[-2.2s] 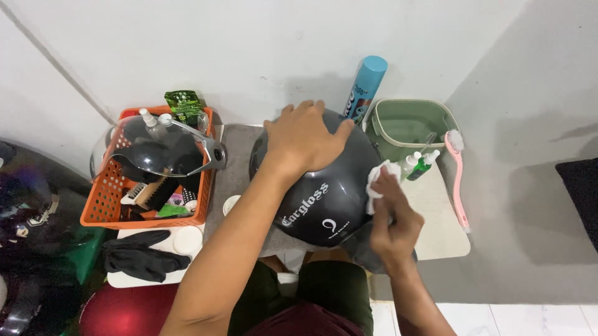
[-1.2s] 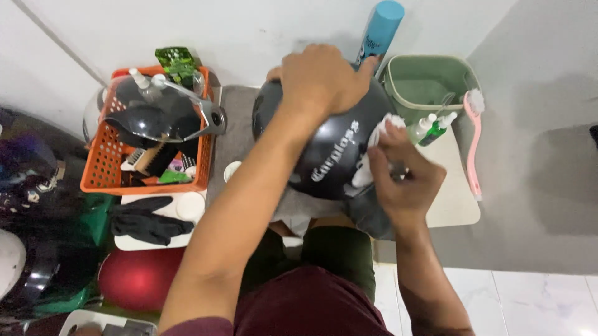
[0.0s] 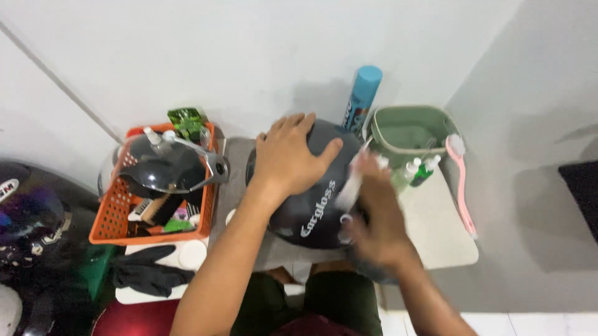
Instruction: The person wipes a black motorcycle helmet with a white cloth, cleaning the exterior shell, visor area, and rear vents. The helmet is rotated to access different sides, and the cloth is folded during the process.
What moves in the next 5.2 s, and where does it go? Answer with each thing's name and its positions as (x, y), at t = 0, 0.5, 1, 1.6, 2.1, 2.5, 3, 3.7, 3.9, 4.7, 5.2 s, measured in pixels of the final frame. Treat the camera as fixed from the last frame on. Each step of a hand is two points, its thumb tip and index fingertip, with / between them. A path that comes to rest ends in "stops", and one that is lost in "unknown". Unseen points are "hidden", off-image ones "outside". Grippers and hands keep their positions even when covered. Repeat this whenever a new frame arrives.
black Cargloss helmet: (313, 185) (316, 188) (279, 134) (291, 142) (286, 143) (283, 140) (286, 141) (284, 142) (282, 140) (310, 140) (312, 139)
white cloth: (355, 182) (373, 197) (351, 144) (348, 153) (351, 145) (349, 140) (354, 150) (349, 154) (347, 153) (377, 138) (393, 162)
left hand: (340, 139)/(312, 115) (329, 140)/(301, 115) (331, 93)/(297, 68) (291, 118)/(277, 86) (301, 107)/(275, 90) (294, 112)/(271, 94) (295, 114)/(275, 94) (281, 108)/(264, 91) (272, 105)/(256, 90) (297, 189)/(269, 144) (275, 203)/(291, 205)
right hand: (349, 215)/(353, 168) (363, 218)/(385, 181) (344, 149)/(347, 136) (346, 158)/(337, 147) (349, 136)/(343, 138) (346, 144)/(331, 138) (344, 144)/(342, 137) (337, 158)/(342, 148) (328, 159)/(340, 140) (373, 157)/(356, 147) (385, 172)/(378, 170)

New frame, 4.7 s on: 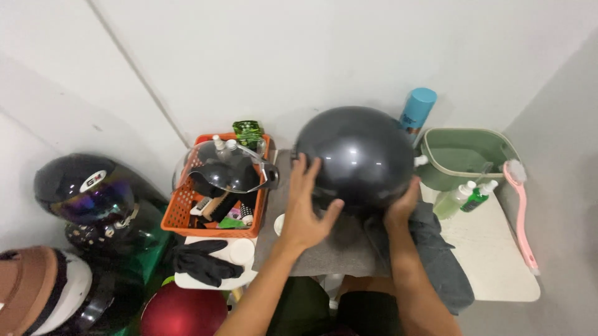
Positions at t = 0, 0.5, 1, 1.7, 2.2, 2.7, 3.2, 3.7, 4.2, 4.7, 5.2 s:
white cloth: (420, 161) (437, 185) (364, 246) (341, 251) (325, 233) (314, 226) stops
small white jar: (280, 225) (280, 225) (280, 225) (280, 225) (280, 225) (280, 225) (280, 225) (285, 233) (292, 254) (297, 258) (308, 272)
round white jar lid: (242, 251) (242, 251) (242, 251) (242, 251) (236, 256) (261, 264) (319, 264) (320, 253) (302, 248) (302, 251) (307, 263)
left hand: (341, 203)/(318, 160) (319, 214)/(333, 217) (348, 253)/(359, 243) (325, 276)/(329, 246) (243, 270)/(222, 255) (263, 284)/(250, 260) (316, 279)/(304, 250) (292, 245)/(273, 217) (303, 265)/(295, 233) (312, 271)/(295, 229) (307, 284)/(303, 254)
right hand: (416, 179)/(398, 169) (428, 195)/(421, 193) (365, 260)/(358, 246) (352, 259)/(351, 252) (336, 254)/(328, 243) (317, 267)/(318, 242) (325, 277)/(322, 245) (313, 270)/(318, 235) (297, 270)/(299, 241) (304, 278)/(297, 245) (314, 283)/(316, 252)

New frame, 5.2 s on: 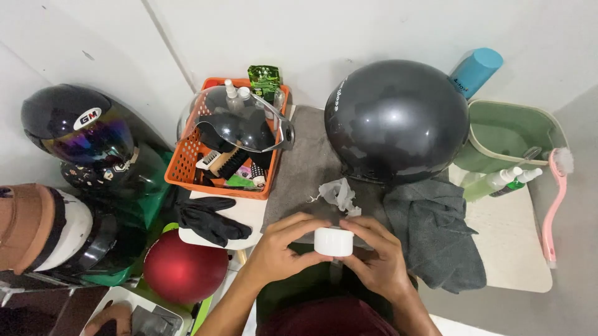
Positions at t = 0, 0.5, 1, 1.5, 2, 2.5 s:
white cloth: (338, 195) (338, 195) (338, 195) (338, 195) (329, 196) (330, 210)
small white jar: (333, 245) (338, 251) (343, 267) (335, 268) (250, 217) (242, 216)
round white jar lid: (334, 235) (339, 242) (345, 259) (336, 259) (249, 214) (242, 212)
left hand: (332, 258)/(330, 225) (336, 264)/(339, 232) (340, 278)/(345, 251) (329, 278)/(332, 248) (242, 232)/(250, 214) (269, 238)/(274, 221)
right hand: (336, 255)/(342, 224) (339, 265)/(344, 234) (345, 284)/(347, 251) (341, 284)/(345, 247) (330, 208)/(331, 190) (320, 204)/(325, 201)

